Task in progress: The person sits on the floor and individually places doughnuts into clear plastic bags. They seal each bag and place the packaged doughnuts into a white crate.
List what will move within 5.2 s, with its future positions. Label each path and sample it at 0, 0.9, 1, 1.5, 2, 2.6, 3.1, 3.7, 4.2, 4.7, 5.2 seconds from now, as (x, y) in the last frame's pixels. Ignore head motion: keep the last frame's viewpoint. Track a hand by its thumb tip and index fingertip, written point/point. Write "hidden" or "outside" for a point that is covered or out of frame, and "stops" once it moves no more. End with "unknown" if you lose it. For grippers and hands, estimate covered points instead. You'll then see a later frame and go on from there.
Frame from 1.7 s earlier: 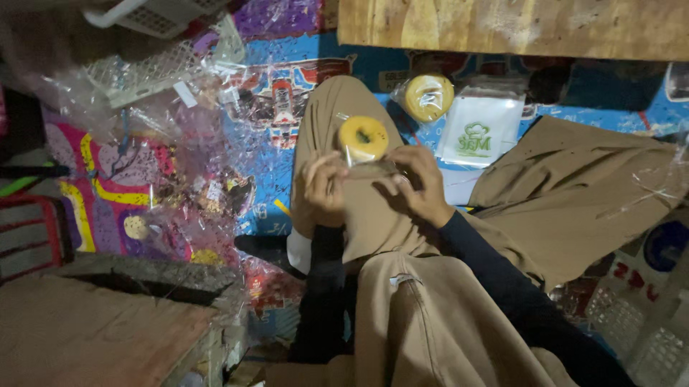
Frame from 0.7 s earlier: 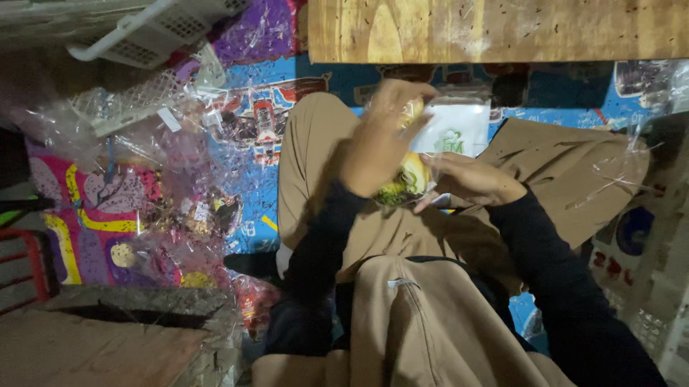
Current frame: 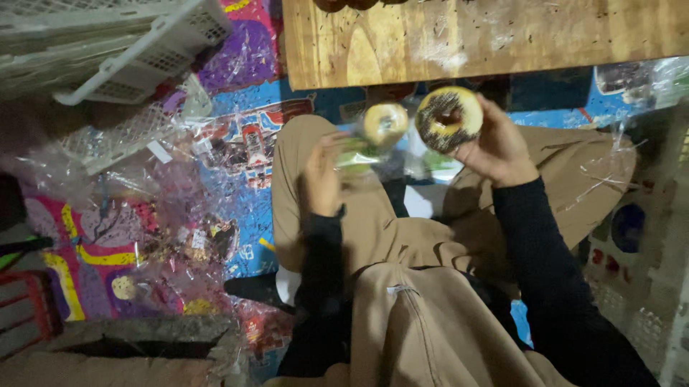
doughnut with chocolate sprinkles: (449, 118) (495, 20) (495, 20) (495, 20) (493, 25) (372, 131) (436, 164) (502, 172) (386, 173) (375, 149) (396, 116)
clear plastic bag with green logo: (435, 143) (429, 146) (433, 144) (547, 113) (327, 113) (362, 131) (426, 156) (488, 174) (385, 162) (374, 154) (395, 119)
stack of bagged doughnuts: (385, 123) (385, 123) (385, 123) (385, 123) (385, 123) (385, 123) (385, 123) (385, 123) (385, 123) (385, 123) (365, 165)
left hand: (324, 145)/(338, 135) (337, 151)/(321, 137) (394, 155)/(387, 137) (509, 168)/(503, 126) (283, 110)/(306, 100) (351, 128)/(354, 96) (403, 150)/(388, 127) (471, 204)/(472, 188) (356, 112)/(355, 108) (360, 158)/(346, 159) (399, 104)/(392, 107)
right hand: (482, 97)/(452, 99) (442, 133)/(444, 129) (450, 136)/(447, 133) (486, 144)/(511, 98) (489, 61)/outside (378, 171)/(430, 87) (457, 168)/(479, 111) (486, 203)/(492, 188) (434, 158)/(429, 116) (386, 170)/(398, 187) (399, 118)/(414, 114)

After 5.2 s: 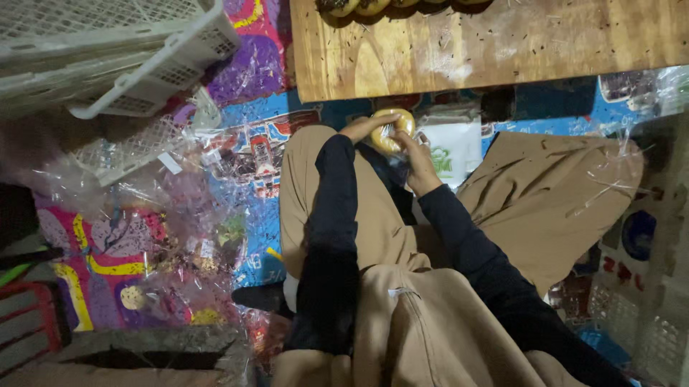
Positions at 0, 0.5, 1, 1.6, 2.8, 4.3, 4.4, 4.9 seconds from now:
doughnut with chocolate sprinkles: (392, 130) (341, 263) (558, 250) hidden hidden hidden hidden outside
clear plastic bag with green logo: (392, 132) (335, 267) (558, 250) hidden hidden hidden hidden outside
stack of bagged doughnuts: (363, 181) (339, 226) (570, 203) outside hidden hidden hidden outside
doughnut with chocolate sprinkles: (327, 16) (327, 16) (327, 16) (327, 16) hidden (382, 135) (406, 122) (558, 183)
clear plastic bag with green logo: (452, 145) (452, 145) (452, 145) (452, 145) (470, 140) (375, 128) (395, 117) (517, 167)
left hand: (395, 118)/(389, 120) (361, 271)/(305, 197) (473, 275)/(473, 158) (426, 155)/(434, 119) (477, 135)/(454, 114) (352, 121)/(361, 82) (387, 113)/(401, 83) (441, 145)/(434, 114)
right hand: (395, 132)/(410, 127) (357, 268)/(342, 196) (539, 260)/(587, 195) outside (486, 145)/(478, 136) (398, 163)/(436, 79) (415, 153)/(471, 76) (495, 162)/(529, 104)

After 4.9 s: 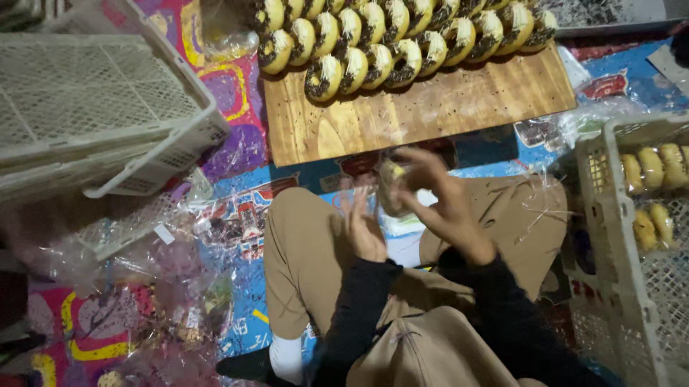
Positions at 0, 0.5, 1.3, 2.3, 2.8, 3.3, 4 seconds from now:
doughnut with chocolate sprinkles: (393, 185) (399, 190) (381, 212) (351, 228) (334, 226) (348, 183) (334, 193)
clear plastic bag with green logo: (390, 187) (397, 194) (381, 212) (351, 228) (335, 229) (348, 183) (334, 193)
clear plastic bag with green logo: hidden hidden hidden (420, 185) (420, 185) (395, 194) (290, 176)
left hand: (367, 192)/(360, 170) (390, 228)/(395, 209) (380, 226)/(376, 217) (334, 205)/(336, 194) (317, 232)/(313, 241) (350, 178)/(337, 166) (281, 176)/(287, 167)
right hand: (395, 193)/(401, 148) (424, 201)/(413, 181) (401, 226)/(394, 211) (451, 205)/(442, 161) (354, 227)/(363, 233) (397, 183)/(397, 180) (336, 186)/(314, 156)

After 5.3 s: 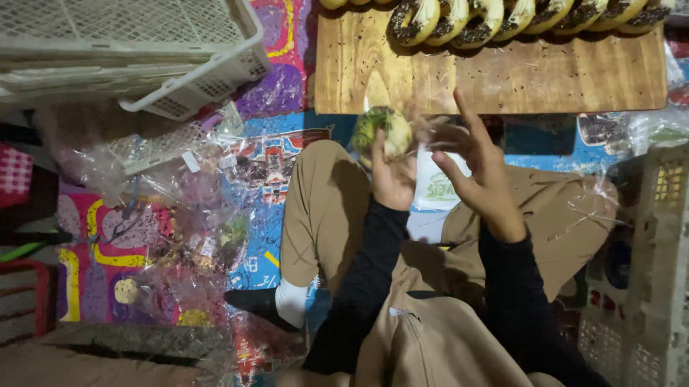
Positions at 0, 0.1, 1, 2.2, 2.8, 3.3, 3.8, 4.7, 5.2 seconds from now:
doughnut with chocolate sprinkles: (382, 133) (410, 139) (447, 159) (366, 151) (387, 147) (387, 160) stops
clear plastic bag with green logo: (385, 133) (415, 139) (455, 159) (369, 150) (387, 147) (387, 160) stops
doughnut with chocolate sprinkles: (412, 19) (412, 19) (412, 19) (412, 19) (412, 19) (412, 19) (412, 19) (402, 148) (449, 166)
clear plastic bag with green logo: (439, 183) (439, 183) (439, 183) (439, 183) (438, 179) (451, 167) (345, 131) (392, 147) (450, 171)
left hand: (388, 136)/(408, 130) (403, 149)/(414, 138) (442, 183)/(454, 161) (344, 153)/(335, 160) (386, 147)/(376, 136) (471, 169)/(467, 158) (328, 121)/(332, 111) (378, 137)/(385, 117) (424, 168)/(419, 146)
right hand: (416, 157)/(448, 89) (432, 146)/(470, 89) (459, 172)/(470, 171) (391, 151)/(393, 154) (450, 169)/(450, 161) (473, 183)/(465, 171) (411, 104)/(420, 73) (414, 169)/(443, 104) (450, 190)/(463, 141)

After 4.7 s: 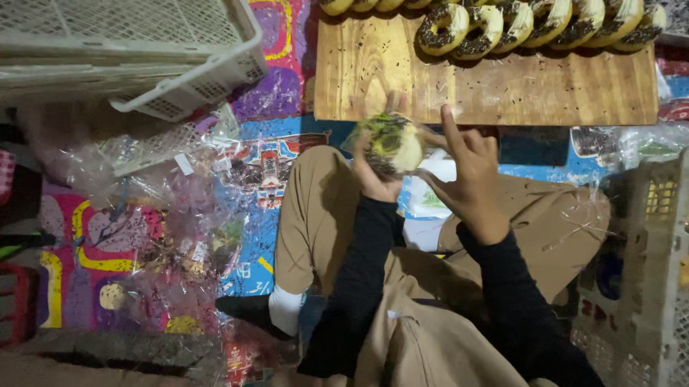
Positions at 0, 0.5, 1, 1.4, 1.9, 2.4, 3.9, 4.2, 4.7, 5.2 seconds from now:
doughnut with chocolate sprinkles: (392, 144) (448, 165) (473, 182) (428, 177) (372, 144) (353, 182) (375, 161) stops
clear plastic bag with green logo: (383, 144) (441, 168) (468, 184) (429, 182) (372, 146) (353, 182) (375, 161) stops
doughnut with chocolate sprinkles: (442, 29) (442, 29) (442, 29) (442, 29) (442, 29) (442, 29) (442, 29) (442, 29) (407, 107) (423, 137)
clear plastic bag with green logo: (448, 173) (448, 173) (448, 173) (448, 173) (448, 173) (448, 173) (533, 148) (360, 127) (326, 125) (412, 133)
left hand: (369, 134)/(375, 113) (416, 165)/(410, 143) (467, 209)/(462, 199) (420, 208)/(429, 194) (349, 134)/(343, 138) (330, 167)/(329, 172) (521, 202)/(534, 171) (333, 106)/(339, 107) (288, 127)/(304, 113) (395, 127)/(420, 96)
right hand: (406, 167)/(436, 101) (443, 187)/(456, 138) (485, 200)/(479, 177) (469, 192)/(471, 176) (396, 149)/(404, 154) (367, 183)/(374, 180) (502, 199)/(514, 164) (422, 138)/(413, 120) (415, 124)/(451, 51) (427, 164)/(497, 97)

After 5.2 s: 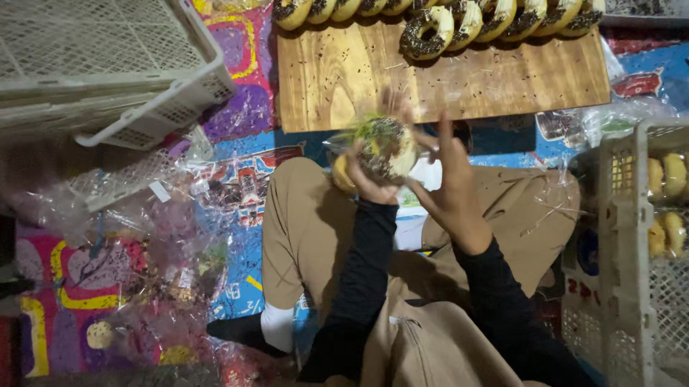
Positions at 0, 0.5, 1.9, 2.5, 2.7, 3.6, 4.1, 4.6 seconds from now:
doughnut with chocolate sprinkles: (385, 149) (463, 170) (346, 185) (362, 172) (358, 172) (555, 167) (671, 164) hidden
clear plastic bag with green logo: (375, 146) (460, 176) (346, 188) (362, 174) (358, 173) (554, 166) (683, 162) hidden
left hand: (359, 142)/(379, 110) (406, 178)/(399, 159) (325, 200)/(318, 202) (367, 161)/(345, 154) (363, 165)/(361, 168) (466, 220)/(447, 160) (388, 218)/(375, 190) (382, 211)/(374, 191)
right hand: (393, 175)/(444, 107) (448, 184)/(475, 120) (368, 193)/(373, 202) (361, 179)/(381, 170) (355, 183)/(352, 171) unknown

